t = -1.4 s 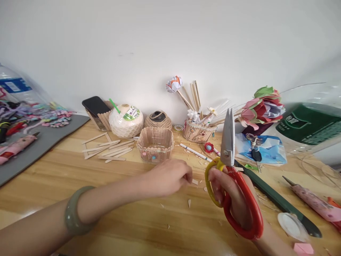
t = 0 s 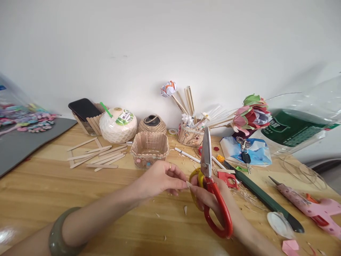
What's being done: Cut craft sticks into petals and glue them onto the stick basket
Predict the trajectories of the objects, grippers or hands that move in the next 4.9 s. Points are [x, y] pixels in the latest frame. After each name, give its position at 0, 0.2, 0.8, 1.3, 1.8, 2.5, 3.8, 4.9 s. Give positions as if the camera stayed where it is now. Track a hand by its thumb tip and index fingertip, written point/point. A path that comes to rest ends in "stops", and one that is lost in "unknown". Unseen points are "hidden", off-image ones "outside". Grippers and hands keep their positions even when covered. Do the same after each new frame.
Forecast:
red and yellow scissors: [209, 183] [210, 183] [210, 184] [208, 183] [199, 192] stops
small craft stick piece: [189, 184] [189, 184] [190, 185] [184, 166] [179, 156] [180, 159] stops
left hand: [190, 187]/[186, 184] [192, 188]/[187, 187] [190, 184]/[188, 185] [183, 166]/[182, 169] [177, 154]/[176, 157] [180, 156]/[177, 160] stops
right hand: [186, 186]/[194, 193] [186, 186]/[195, 192] [187, 185]/[194, 191] [191, 182]/[193, 193] [186, 201]/[186, 197] [188, 198]/[191, 202] [189, 198]/[194, 204] [190, 199]/[198, 205]

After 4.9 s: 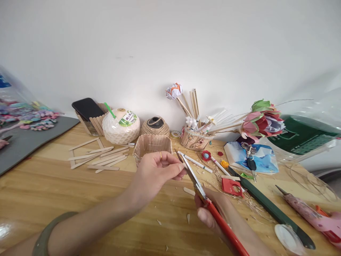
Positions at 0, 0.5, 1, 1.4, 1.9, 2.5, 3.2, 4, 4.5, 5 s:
red and yellow scissors: [206, 202] [206, 200] [203, 198] [203, 199] [204, 200] [209, 194] [208, 197] [204, 190] [210, 185] [209, 183]
small craft stick piece: [184, 165] [184, 165] [183, 165] [183, 166] [183, 166] [185, 165] [185, 165] [155, 227] stops
left hand: [185, 164]/[182, 168] [185, 164]/[182, 166] [184, 165]/[183, 168] [184, 165]/[184, 168] [183, 166]/[183, 169] [188, 164]/[187, 167] [184, 166]/[183, 169] [150, 224]/[153, 231] [147, 215]/[149, 223] [140, 211]/[146, 216]
right hand: [196, 210]/[203, 215] [189, 205]/[205, 213] [194, 205]/[200, 214] [189, 204]/[204, 213] [186, 203]/[204, 214] [193, 199]/[208, 213] [198, 209]/[204, 214] [194, 189]/[207, 193] [202, 183]/[211, 185] [202, 181]/[212, 183]

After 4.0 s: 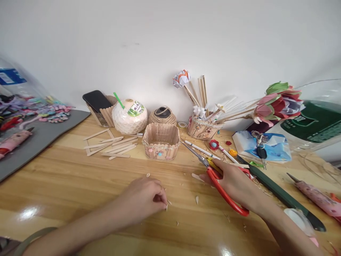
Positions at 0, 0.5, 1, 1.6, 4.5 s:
red and yellow scissors: [214, 173] [220, 169] [219, 168] [207, 171] [236, 169]
craft stick basket: [161, 142] [161, 142] [161, 142] [161, 142] [193, 160]
left hand: [162, 204]/[165, 210] [159, 196]/[162, 203] [153, 192]/[158, 197] [136, 172]/[142, 174] [193, 149]/[190, 147]
right hand: [203, 175]/[216, 178] [211, 170]/[220, 172] [210, 168]/[221, 170] [208, 173]/[211, 167] unknown

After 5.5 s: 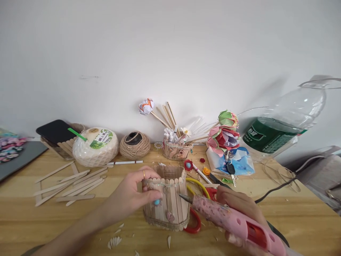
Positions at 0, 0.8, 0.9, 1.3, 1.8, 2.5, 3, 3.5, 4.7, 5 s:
craft stick basket: [167, 198] [167, 198] [167, 197] [166, 197] [166, 195] [163, 194] [144, 181] [134, 168] [119, 171] [126, 183]
pink hot glue gun: [237, 225] [232, 223] [231, 224] [230, 223] [230, 222] [241, 214] [207, 208] [185, 197] stops
small wooden petal: hidden hidden hidden hidden hidden hidden hidden hidden [122, 229] [140, 188]
left hand: [162, 191]/[161, 188] [162, 191]/[162, 186] [162, 191]/[162, 186] [162, 191]/[162, 186] [161, 189]/[160, 182] [155, 186]/[153, 184] [131, 176]/[136, 165] [123, 164]/[128, 155] [107, 165]/[114, 156] [118, 175]/[124, 167]
right hand: [235, 246]/[224, 226] [225, 240]/[224, 227] [225, 240]/[225, 228] [225, 237]/[222, 222] [224, 237]/[219, 220] [224, 218]/[218, 206] [228, 209]/[212, 195] [124, 234]/[117, 236] [128, 223]/[126, 234] [144, 186]/[142, 198]

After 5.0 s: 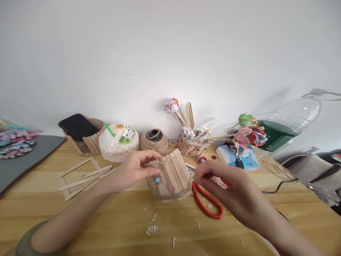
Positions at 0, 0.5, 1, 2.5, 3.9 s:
small wooden petal: [192, 179] [180, 172] [178, 172] [176, 170] [176, 169]
left hand: [162, 169]/[164, 162] [166, 174]/[167, 168] [165, 173]/[168, 168] [166, 175]/[167, 171] [165, 174]/[165, 168]
right hand: [197, 177]/[197, 188] [185, 169]/[185, 176] [182, 170]/[182, 174] [189, 175]/[176, 175] [187, 194]/[189, 154]

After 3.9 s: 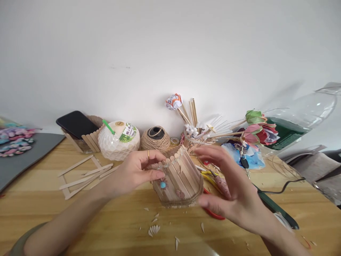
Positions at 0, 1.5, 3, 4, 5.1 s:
craft stick basket: [177, 178] [178, 184] [184, 185] stops
small wooden petal: [180, 169] [188, 177] [184, 178] stops
small wooden petal: [147, 209] [145, 210] [194, 176] [192, 175] [193, 172]
left hand: [167, 174]/[168, 168] [137, 205]/[144, 211] [182, 176]/[188, 181] [178, 175]/[185, 176] [174, 183]/[189, 175]
right hand: [192, 197]/[194, 154] [189, 202]/[188, 157] [191, 206]/[188, 160] [187, 205]/[186, 159] [188, 204]/[187, 159]

